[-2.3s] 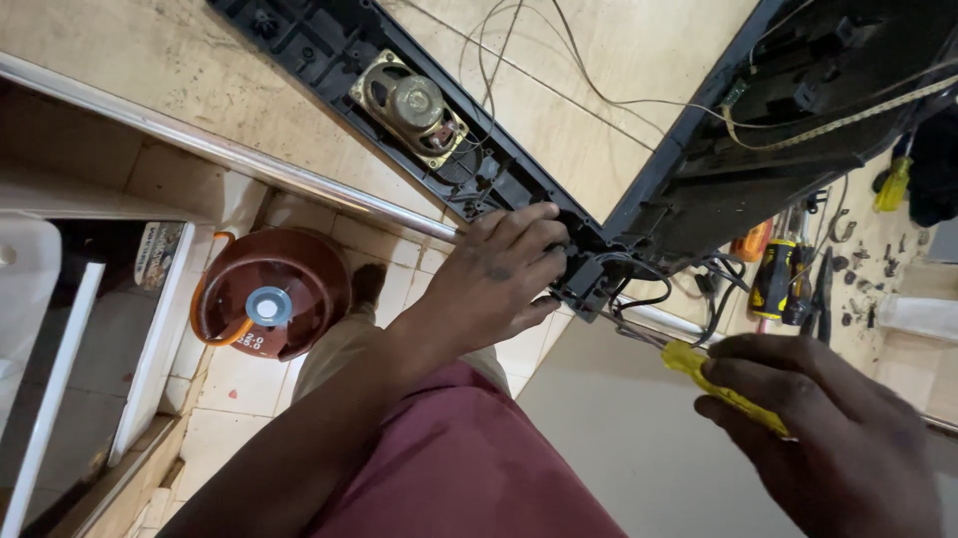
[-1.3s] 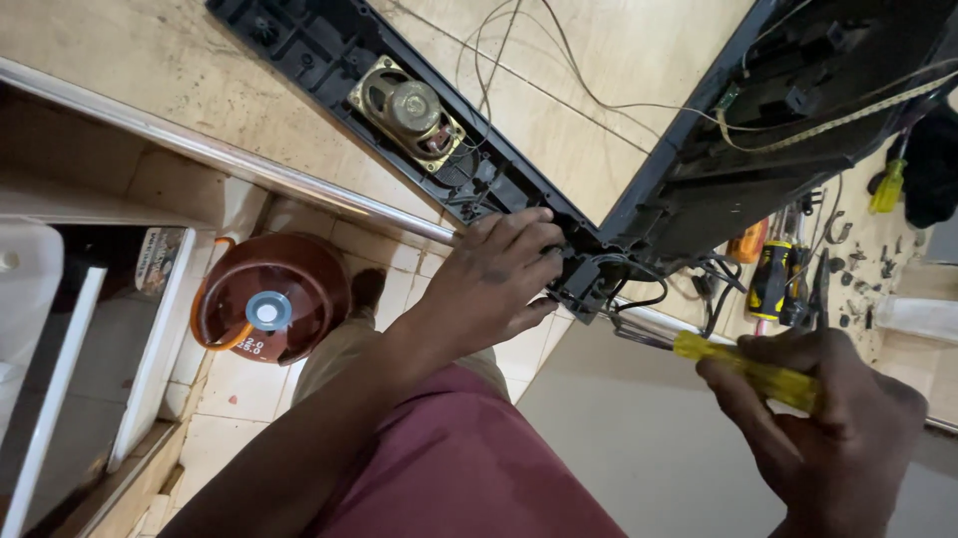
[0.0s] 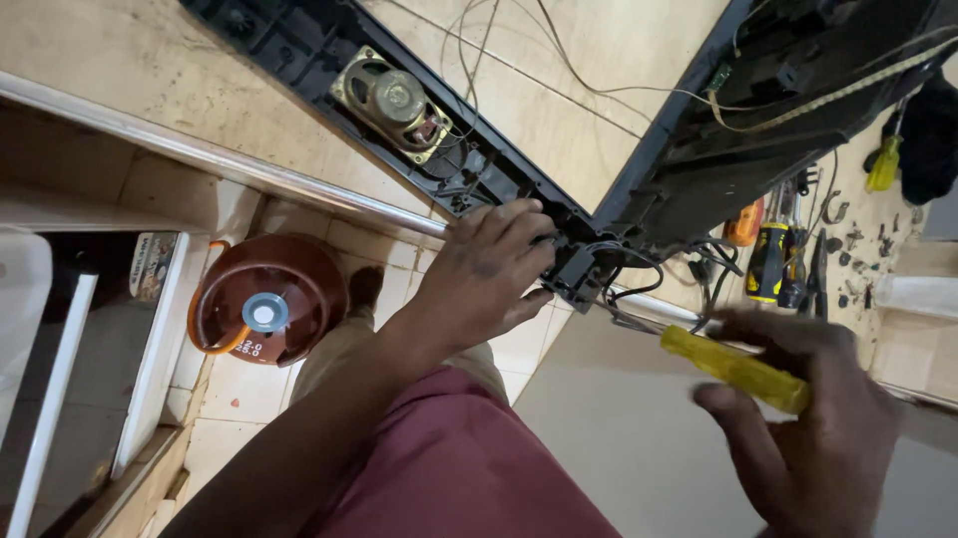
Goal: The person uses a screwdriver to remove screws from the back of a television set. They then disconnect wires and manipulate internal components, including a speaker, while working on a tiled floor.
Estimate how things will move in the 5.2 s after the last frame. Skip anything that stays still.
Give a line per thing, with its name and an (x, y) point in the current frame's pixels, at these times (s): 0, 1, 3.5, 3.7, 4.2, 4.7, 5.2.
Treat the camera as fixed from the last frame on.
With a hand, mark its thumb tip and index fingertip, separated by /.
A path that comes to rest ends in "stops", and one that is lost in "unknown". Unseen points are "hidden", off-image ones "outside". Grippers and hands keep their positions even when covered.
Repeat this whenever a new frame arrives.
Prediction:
black plastic TV front casing with speaker: (584, 202) (587, 203) (585, 210) (582, 215) (560, 214) (583, 211) (573, 209)
yellow-handled screwdriver: (692, 348) (688, 350) (825, 363) (804, 365) (860, 423) (788, 304) (777, 291)
left hand: (546, 293)/(550, 251) (553, 305)/(547, 260) (548, 294)/(543, 269) (541, 285)/(543, 262) (542, 298)/(534, 253) (583, 288)/(574, 271) (409, 163)/(368, 134)
right hand: (694, 376)/(747, 320) (735, 406)/(702, 363) (839, 419)/(840, 398) (843, 419)/(865, 398) outside (837, 329)/(856, 325) (886, 326)/(895, 321)

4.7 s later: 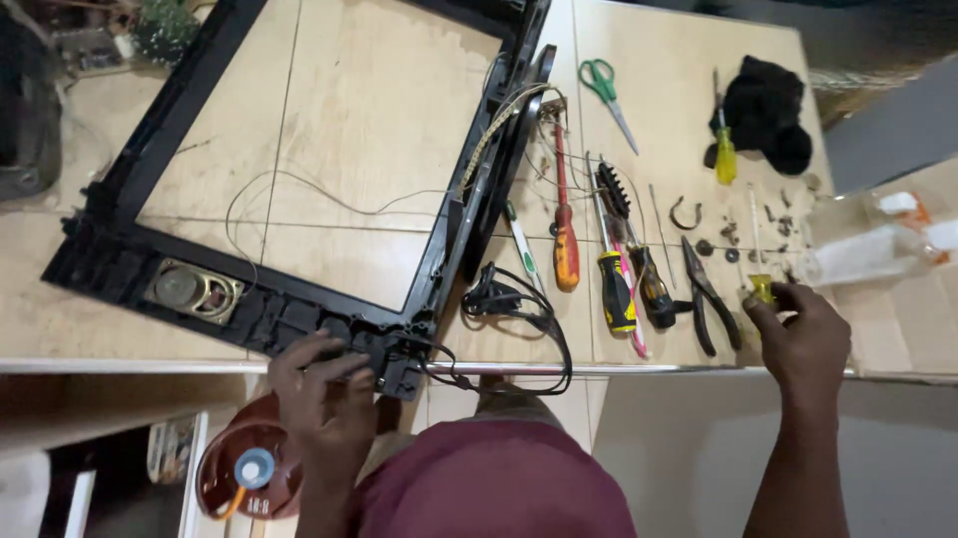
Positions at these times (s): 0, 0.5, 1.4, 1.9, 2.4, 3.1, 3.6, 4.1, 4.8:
black plastic TV front casing with speaker: (412, 299) (404, 300) (404, 300) (404, 300) (404, 300) (367, 289) (244, 235) (203, 176) (207, 199)
yellow-handled screwdriver: (760, 284) (749, 273) (755, 274) hidden hidden (718, 283) stops
black power cord with plug: (501, 299) (501, 299) (501, 299) (501, 299) (501, 299) (444, 321) (499, 359) (532, 357) (468, 347)
left hand: (373, 373)/(364, 361) (184, 336)/(148, 331) (60, 301)/(35, 304) (36, 307)/outside (30, 254)/(2, 264) outside outside outside (210, 322)/(141, 305)
right hand: (748, 304)/(773, 292) (777, 286)/(786, 277) (775, 316)/(781, 301) unknown

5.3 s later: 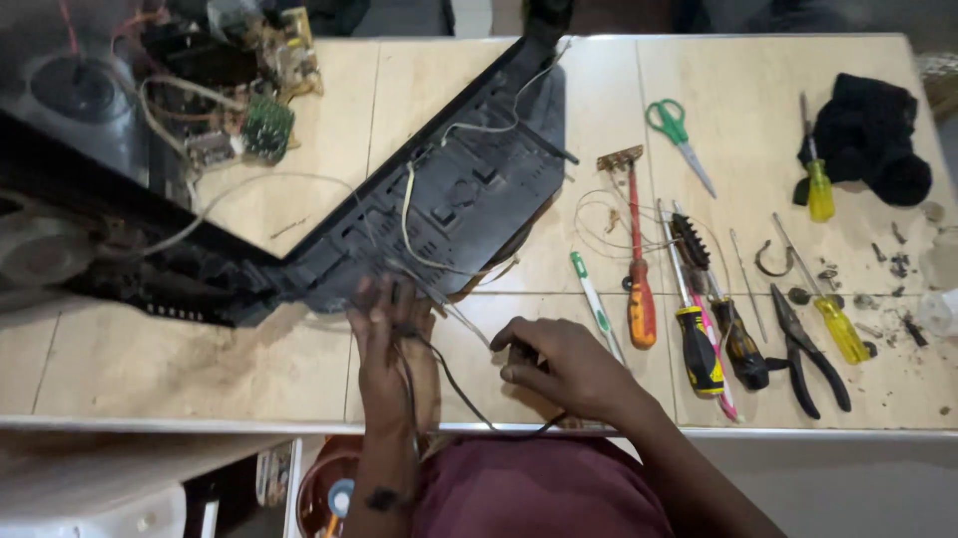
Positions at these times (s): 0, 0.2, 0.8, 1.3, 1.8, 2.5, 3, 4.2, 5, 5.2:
green circuit board with black buttons: (689, 242) (689, 242) (689, 242) (704, 236) (731, 249) (537, 287) (531, 306) (419, 269) (440, 269) (445, 265)
black power cord with plug: (486, 418) (478, 410) (500, 422) (576, 379) (575, 361) stops
small brown socket board with wire: (620, 157) (620, 157) (620, 157) (620, 157) (652, 198) (573, 233) (603, 213) (598, 206) stops
left hand: (375, 314)/(371, 279) (382, 321)/(364, 285) (410, 335)/(434, 308) (394, 340)/(406, 322) (421, 351)/(352, 325) (549, 315)/(529, 261) (513, 325)/(541, 270) (444, 273)/(417, 239) (452, 292)/(424, 255) (461, 291)/(431, 249)
right hand: (506, 373)/(501, 348) (503, 383)/(495, 315) (563, 397)/(540, 345) (715, 256)/(726, 206) (710, 274)/(720, 209) (711, 210)/(700, 177) (758, 229)/(769, 194) (882, 276)/(873, 237) (873, 291)/(872, 274) (890, 289)/(861, 277)

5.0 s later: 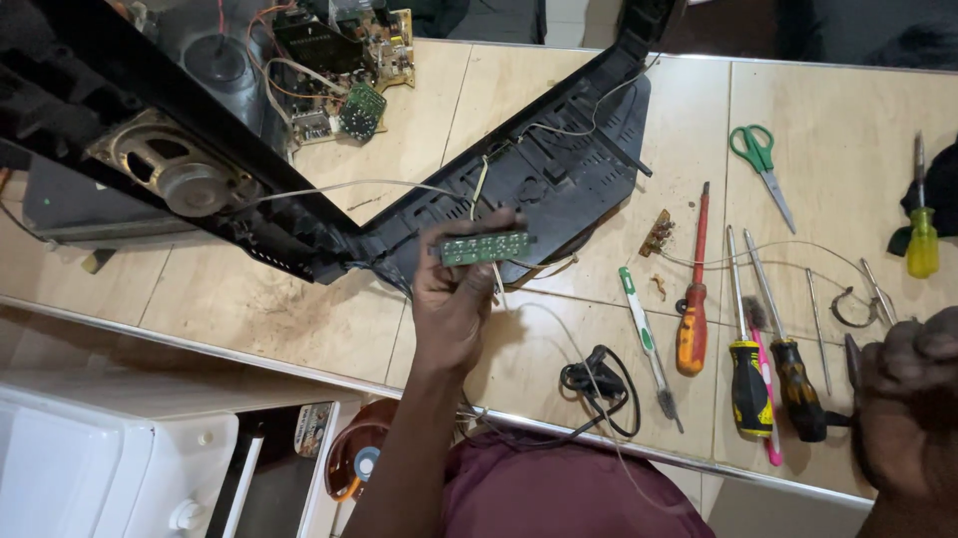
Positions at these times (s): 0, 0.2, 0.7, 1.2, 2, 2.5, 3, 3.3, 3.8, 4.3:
black plastic TV front casing with speaker: (389, 232) (389, 232) (389, 232) (389, 232) (389, 232) (389, 232) (378, 188) (375, 191) (369, 197) (368, 204)
green circuit board with black buttons: (485, 248) (491, 247) (503, 240) (495, 252) (463, 278) (331, 226) (285, 234) (275, 231) (272, 235) (287, 251)
left hand: (492, 269)/(473, 229) (501, 270)/(481, 225) (512, 273)/(495, 228) (513, 272)/(499, 228) (429, 320)/(412, 292) (255, 264)/(218, 229) (269, 244)/(253, 219) (273, 247)/(257, 221) (275, 249)/(263, 224) (292, 253)/(269, 225)
right hand: (942, 366)/(946, 348) outside/(931, 348) (930, 360)/(943, 323) (849, 362)/(895, 323) (463, 292)/(457, 277) (338, 238)/(341, 229) (287, 232)/(300, 217) (276, 238)/(290, 226) (267, 241)/(277, 233) (294, 252)/(277, 246)

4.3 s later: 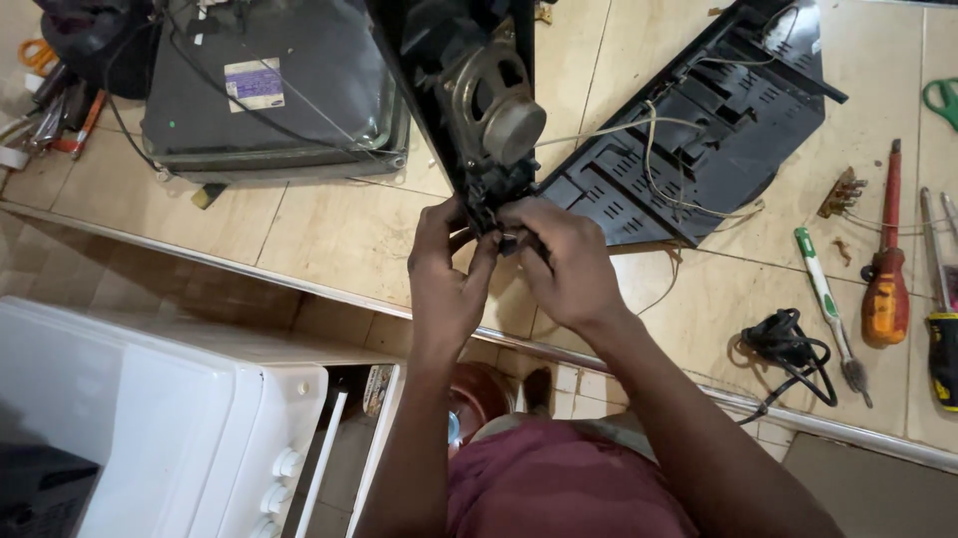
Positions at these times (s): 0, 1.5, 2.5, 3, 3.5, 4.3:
black plastic TV front casing with speaker: (524, 172) (547, 160) (531, 183) (563, 203) (600, 207) outside
green circuit board with black buttons: (501, 232) (489, 253) (503, 228) (512, 236) (511, 245) hidden
left hand: (498, 233)/(474, 197) (475, 260)/(468, 227) (519, 236)/(483, 210) (533, 231)/(502, 220) (529, 239)/(502, 223) (691, 376)/(666, 326)
right hand: (517, 235)/(498, 226) (494, 262)/(504, 224) (559, 244)/(528, 200) (639, 297)/(623, 255) (699, 304)/(673, 270) (866, 342)/(798, 311)

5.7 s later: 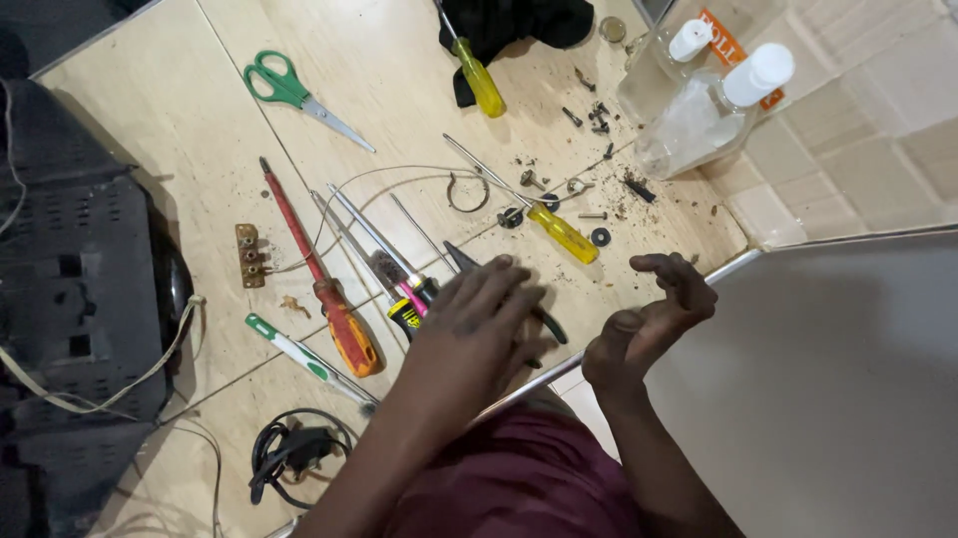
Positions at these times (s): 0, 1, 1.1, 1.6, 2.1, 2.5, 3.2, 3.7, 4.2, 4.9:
yellow-handled screwdriver: (546, 221) (528, 285) (527, 281) (509, 270) stops
left hand: (539, 342)/(541, 286) (529, 322)/(522, 262) (520, 320)/(515, 266) (442, 316)/(425, 270) (545, 194)/(558, 172) (553, 175)/(558, 170) (540, 185)/(537, 175) (521, 210)/(520, 182) (260, 522)/(236, 521) outside
right hand: (623, 313)/(676, 264) (628, 304)/(674, 254) (628, 307)/(676, 256) (644, 302)/(679, 254) (627, 309)/(670, 262) (633, 318)/(666, 266) (639, 304)/(664, 264) (629, 296)/(651, 259) (572, 274)/(587, 253) outside

